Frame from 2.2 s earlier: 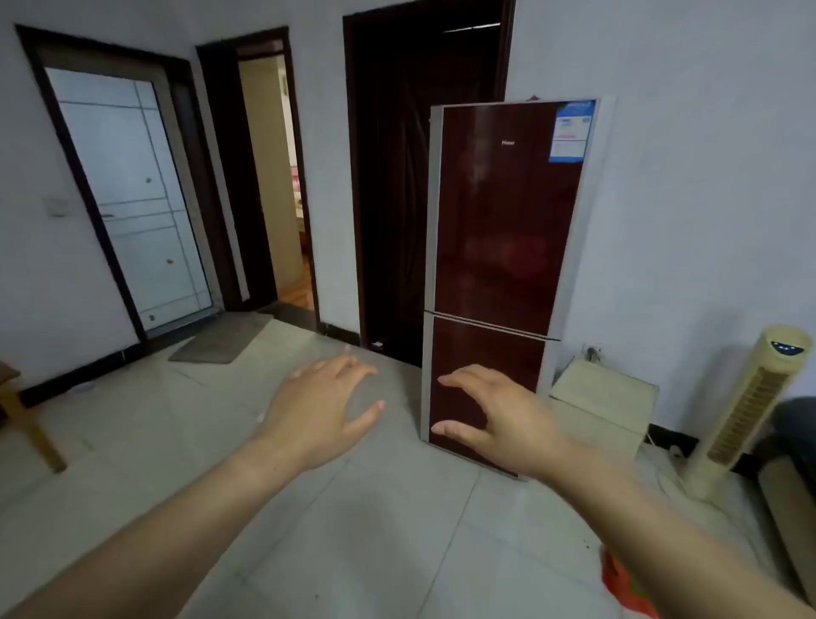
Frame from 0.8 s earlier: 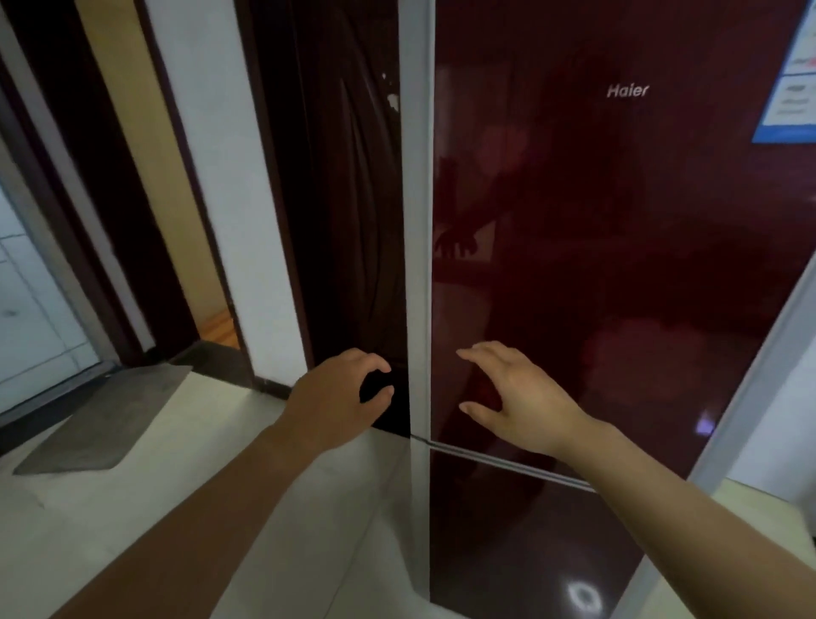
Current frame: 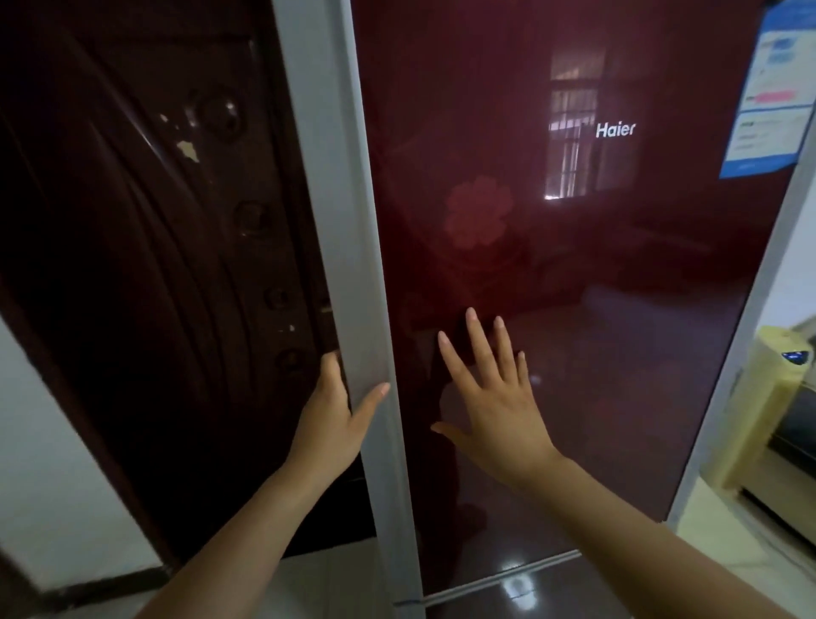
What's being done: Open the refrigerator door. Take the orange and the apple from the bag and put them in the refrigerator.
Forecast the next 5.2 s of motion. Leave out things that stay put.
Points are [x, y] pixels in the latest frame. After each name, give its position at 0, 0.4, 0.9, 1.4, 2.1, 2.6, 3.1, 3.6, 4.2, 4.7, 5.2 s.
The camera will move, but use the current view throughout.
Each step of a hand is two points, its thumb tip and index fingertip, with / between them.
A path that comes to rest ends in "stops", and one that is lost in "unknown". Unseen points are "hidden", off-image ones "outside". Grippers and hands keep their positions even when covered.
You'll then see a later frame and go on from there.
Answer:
dark red upper refrigerator door: [561, 262] [554, 264] [551, 298] [586, 307] [713, 369] outside outside outside outside stops
left hand: [386, 382]/[358, 348] [383, 387]/[363, 368] [393, 398]/[361, 380] [548, 608]/[506, 601] outside unknown
right hand: [433, 425]/[444, 332] [457, 429]/[454, 350] [506, 432]/[516, 335] [683, 536]/[678, 417] outside unknown

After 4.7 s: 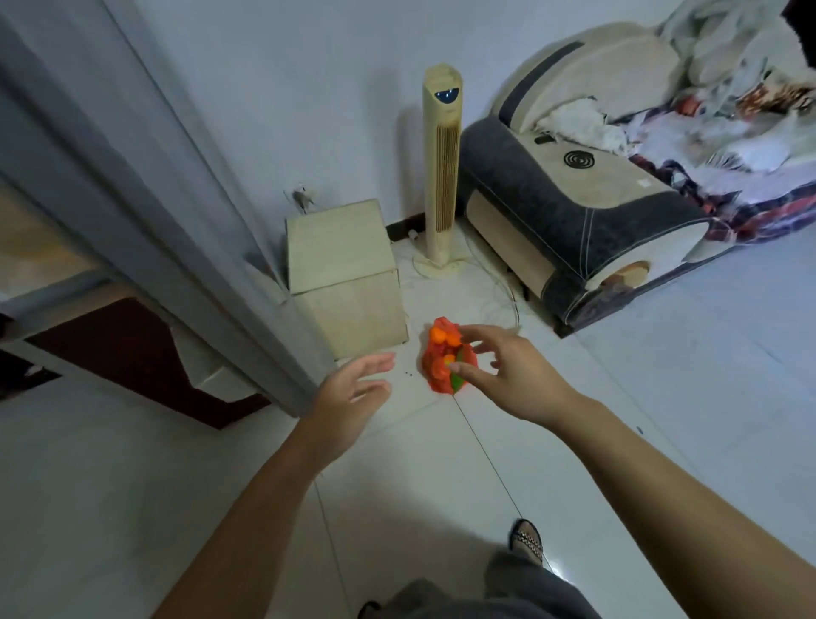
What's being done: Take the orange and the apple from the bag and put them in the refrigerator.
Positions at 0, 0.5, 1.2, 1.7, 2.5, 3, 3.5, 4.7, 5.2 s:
small orange: [437, 334] [437, 334] [437, 334] [437, 334] [439, 335] [435, 339] [440, 335] [418, 382] [425, 361]
yellow apple: hidden [446, 360] [446, 360] [446, 360] [448, 359] [443, 362] [436, 362] [429, 368] [441, 345]
left hand: [387, 383]/[396, 358] [483, 307]/[491, 291] [443, 275]/[437, 273] [446, 314]/[440, 311] [448, 360]/[430, 350] [445, 365]/[430, 360] [434, 346]/[420, 341] [429, 382]/[410, 376] [434, 359]/[416, 351]
right hand: [448, 363]/[452, 326] [522, 296]/[517, 281] [480, 249]/[473, 248] [466, 295]/[457, 294] [447, 340]/[432, 328] [442, 345]/[428, 332] [448, 341]/[430, 328] [433, 376]/[415, 365] [446, 352]/[430, 338]

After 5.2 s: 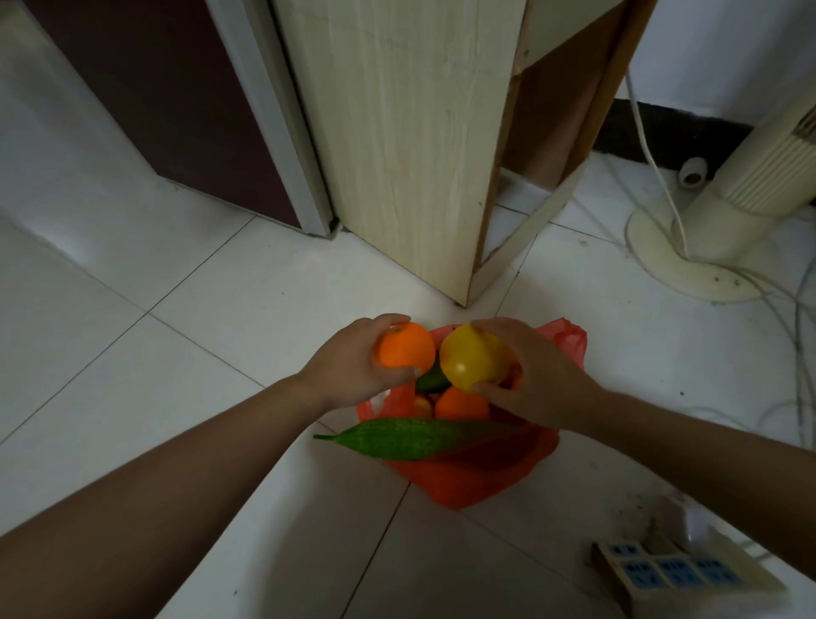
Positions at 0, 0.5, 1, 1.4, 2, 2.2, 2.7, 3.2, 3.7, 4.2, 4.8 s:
small orange: [405, 350] [426, 351] [382, 226] hidden hidden hidden hidden hidden hidden hidden hidden
yellow apple: [473, 357] [492, 343] [533, 157] hidden hidden hidden hidden hidden hidden hidden hidden
left hand: [421, 368]/[411, 310] [443, 370]/[433, 316] [423, 257]/[373, 194] unknown
right hand: [468, 387]/[471, 317] [477, 360]/[489, 295] [515, 225]/[528, 118] unknown

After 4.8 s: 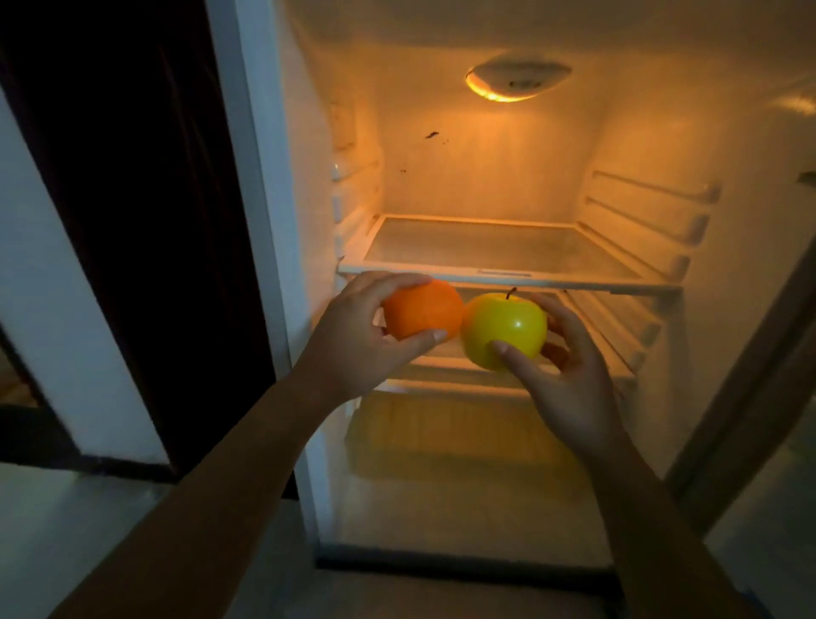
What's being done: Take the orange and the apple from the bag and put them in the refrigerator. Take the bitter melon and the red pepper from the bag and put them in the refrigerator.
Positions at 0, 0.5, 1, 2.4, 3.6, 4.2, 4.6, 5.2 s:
small orange: [423, 311] [435, 219] [433, 224] [421, 219] [405, 220] [405, 220] [405, 220] hidden
yellow apple: [504, 331] [530, 255] [518, 215] [460, 216] [456, 218] [456, 218] [456, 218] hidden
left hand: [440, 335]/[429, 274] [451, 237]/[439, 192] [446, 235]/[435, 202] [431, 233]/[426, 198] [423, 224]/[407, 198] [413, 416]/[409, 396] [315, 598]/[329, 552] outside
right hand: [491, 347]/[524, 295] [519, 268]/[563, 228] [508, 225]/[541, 188] [447, 233]/[466, 192] [487, 216]/[521, 176] [462, 461]/[479, 420] outside unknown

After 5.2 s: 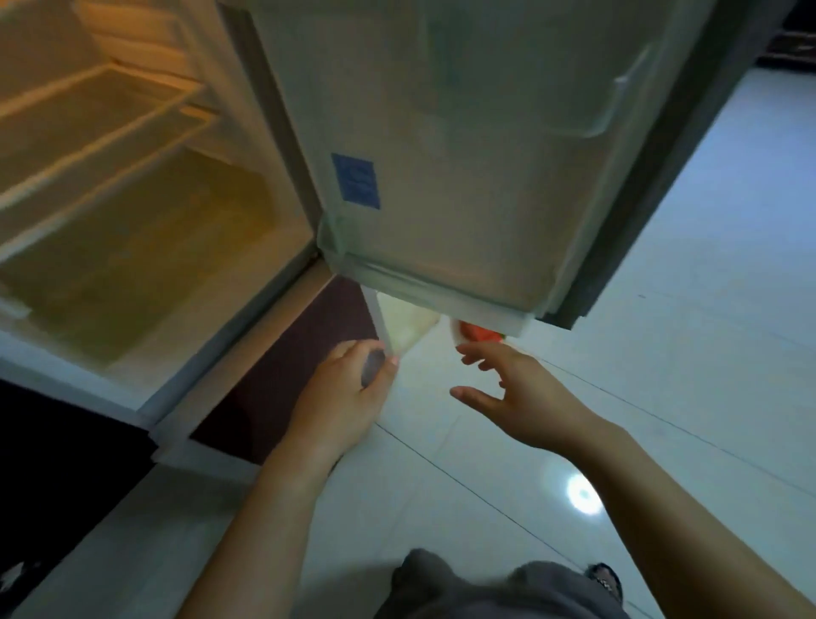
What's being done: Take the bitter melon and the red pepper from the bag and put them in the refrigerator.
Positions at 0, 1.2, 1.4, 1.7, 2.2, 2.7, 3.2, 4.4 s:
left hand: [395, 353]/[390, 339] outside outside outside/[793, 157] [685, 127]/[666, 138] [585, 160]/[570, 171] [516, 243]/[508, 253] [476, 326]/[463, 327]
right hand: [448, 386]/[451, 341] outside outside outside [709, 121]/[689, 124] [612, 150]/[592, 153] [525, 229]/[515, 234] [471, 308]/[463, 313]

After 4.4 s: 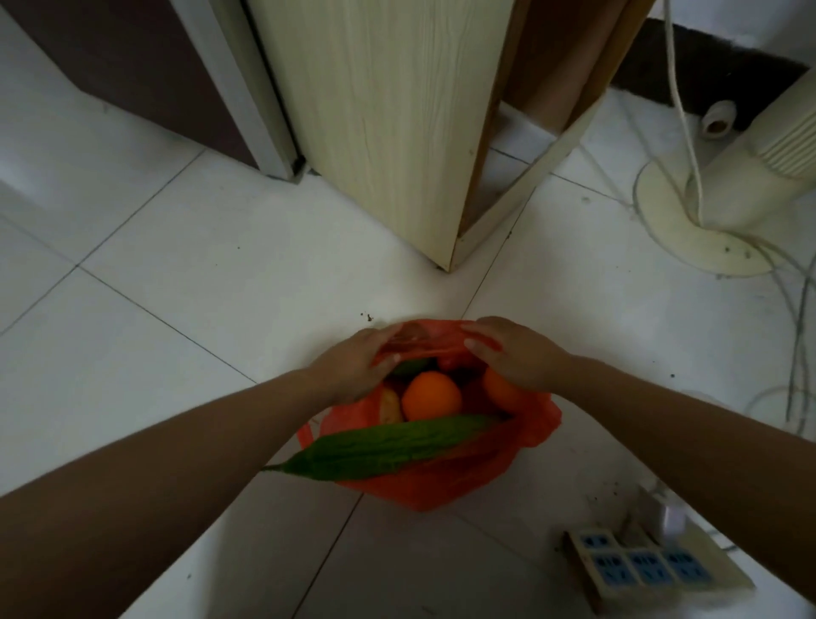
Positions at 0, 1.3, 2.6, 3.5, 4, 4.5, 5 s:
green bitter melon: [385, 448] [395, 404] [357, 364] [378, 365] [369, 380] [368, 372] [384, 323]
red bell pepper: [455, 364] [455, 364] [455, 364] [455, 364] [455, 382] [454, 374] [450, 320]
red plastic bag: [431, 421] [431, 421] [431, 421] [434, 467] [443, 452] stops
left hand: [398, 356]/[401, 321] [336, 341]/[343, 315] [371, 382]/[357, 348] [405, 376]/[385, 343] [386, 396]/[368, 361] [386, 386]/[366, 350] [399, 341]/[384, 320]
right hand: [467, 340]/[460, 324] [401, 423]/[392, 380] [445, 390]/[443, 345] [472, 393]/[458, 356] [462, 411]/[447, 361] [465, 399]/[451, 353] [470, 318]/[467, 308]

